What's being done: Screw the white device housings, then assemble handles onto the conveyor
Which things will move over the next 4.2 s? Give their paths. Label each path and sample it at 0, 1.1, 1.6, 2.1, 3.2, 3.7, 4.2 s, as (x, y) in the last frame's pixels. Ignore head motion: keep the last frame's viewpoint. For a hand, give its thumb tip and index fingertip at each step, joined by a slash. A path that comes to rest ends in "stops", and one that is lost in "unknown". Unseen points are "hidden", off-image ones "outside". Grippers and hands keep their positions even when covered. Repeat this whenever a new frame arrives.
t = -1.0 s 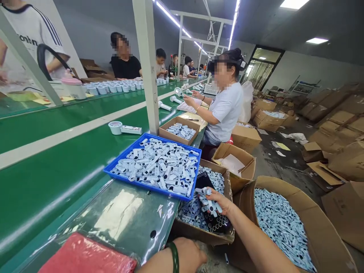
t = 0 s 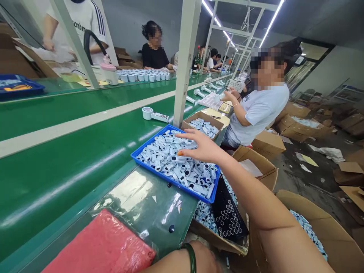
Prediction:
handful of white plastic covers: hidden hidden hidden (205, 208) (182, 147) hidden hidden
left hand: outside outside outside outside outside outside outside/(217, 272)

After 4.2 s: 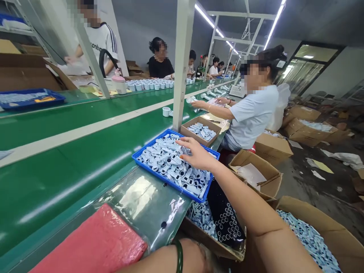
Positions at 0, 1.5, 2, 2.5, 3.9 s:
white handle cover with black circle: hidden (182, 160) (176, 160) (131, 258) outside
right hand: (183, 155)/(175, 141) (181, 163)/(180, 160) (181, 161)/(177, 161) (135, 238)/(123, 254) outside

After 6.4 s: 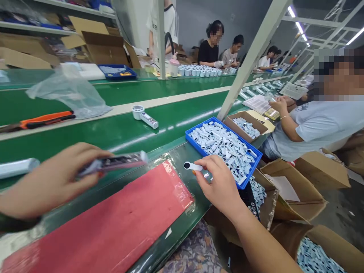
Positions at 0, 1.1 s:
white handheld fan housing: (105, 163) (124, 223)
white handle cover with black circle: (193, 166) (145, 218)
left hand: (102, 178)/(116, 165) (140, 217)/(144, 213)
right hand: (197, 169)/(193, 165) (150, 217)/(148, 196)

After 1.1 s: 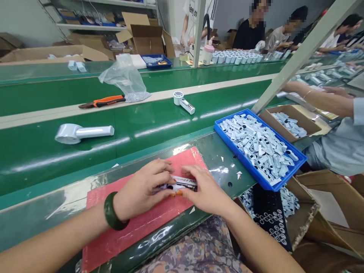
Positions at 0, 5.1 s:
white handheld fan housing: (173, 183) (186, 107)
left hand: (174, 186)/(176, 184) (14, 158)/(39, 144)

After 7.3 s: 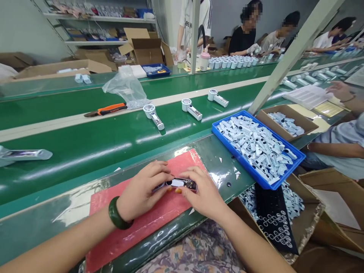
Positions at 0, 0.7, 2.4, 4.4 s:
white handheld fan housing: (172, 183) (174, 188) (172, 183) (150, 115)
left hand: (169, 184)/(175, 182) (172, 193)/(177, 184) (170, 189)/(173, 182) unknown
right hand: (180, 186)/(176, 178) (179, 192)/(173, 180) (179, 192)/(173, 180) (204, 167)/(199, 165)

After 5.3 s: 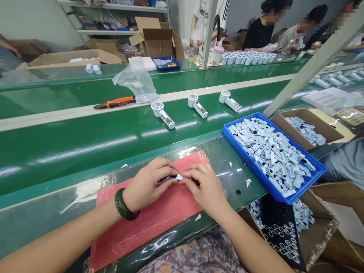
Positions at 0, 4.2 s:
white handheld fan housing: (171, 179) (143, 117)
left hand: (175, 177)/(180, 177) (151, 189)/(157, 184)
right hand: (184, 179)/(180, 177) (200, 182)/(196, 180)

